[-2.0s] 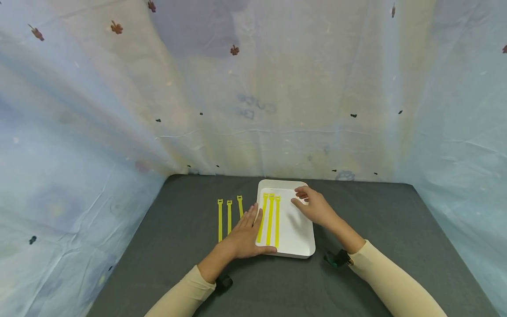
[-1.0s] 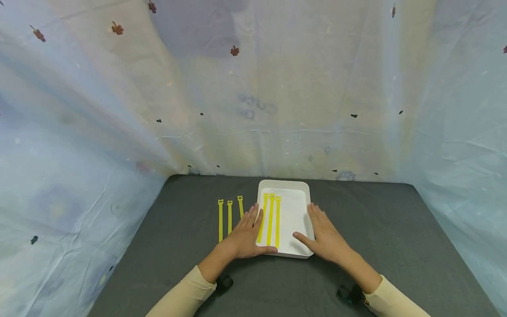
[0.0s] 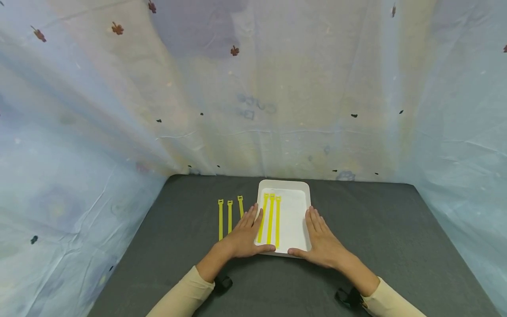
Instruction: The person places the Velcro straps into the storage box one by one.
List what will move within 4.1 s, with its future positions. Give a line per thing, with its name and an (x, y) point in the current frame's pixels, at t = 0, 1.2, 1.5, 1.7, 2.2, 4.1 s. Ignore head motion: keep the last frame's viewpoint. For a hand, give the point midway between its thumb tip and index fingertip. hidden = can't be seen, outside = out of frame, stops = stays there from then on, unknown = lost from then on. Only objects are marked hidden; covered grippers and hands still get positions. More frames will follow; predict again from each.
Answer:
left hand: (265, 229) (242, 200) (239, 199) (238, 199) (237, 201) (240, 190)

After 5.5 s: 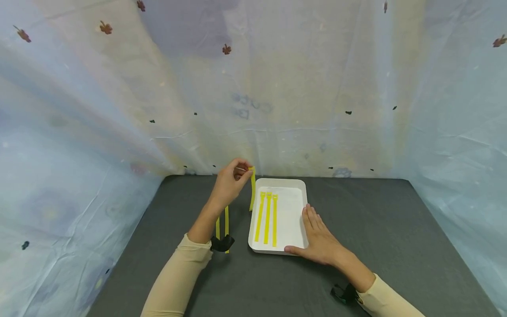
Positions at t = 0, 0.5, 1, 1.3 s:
yellow Velcro strap: (253, 189) (270, 200) (283, 211) (285, 209)
left hand: (249, 170) (267, 178) (280, 187) (281, 184)

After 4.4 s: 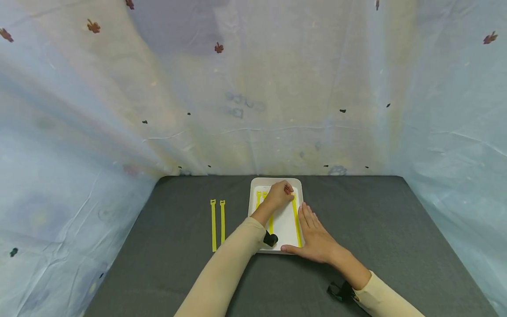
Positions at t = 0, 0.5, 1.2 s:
left hand: (290, 195) (288, 192) (270, 186)

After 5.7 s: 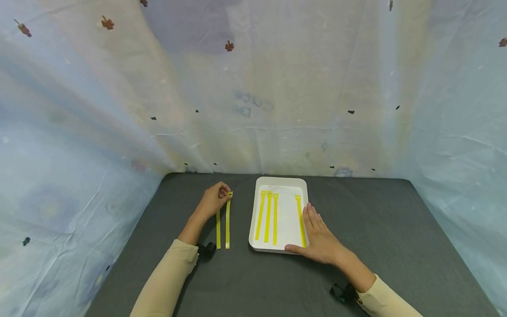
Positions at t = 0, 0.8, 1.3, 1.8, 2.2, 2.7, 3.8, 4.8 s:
yellow Velcro strap: (227, 221) (233, 215) (236, 205) (243, 193) (254, 188) (272, 194) (286, 210) (288, 213)
left hand: (227, 195) (233, 187) (234, 180) (239, 173) (251, 169) (269, 175) (283, 185) (285, 187)

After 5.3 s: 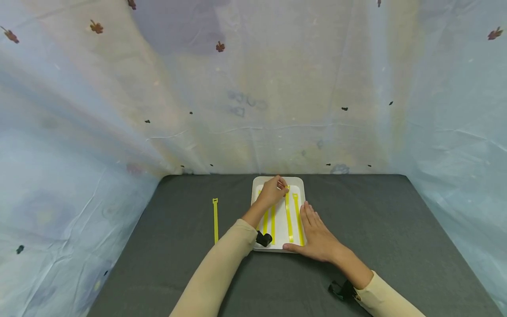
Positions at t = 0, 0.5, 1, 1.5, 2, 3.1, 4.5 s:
left hand: (285, 188) (285, 191) (285, 193) (284, 193) (283, 190) (259, 183) (221, 192)

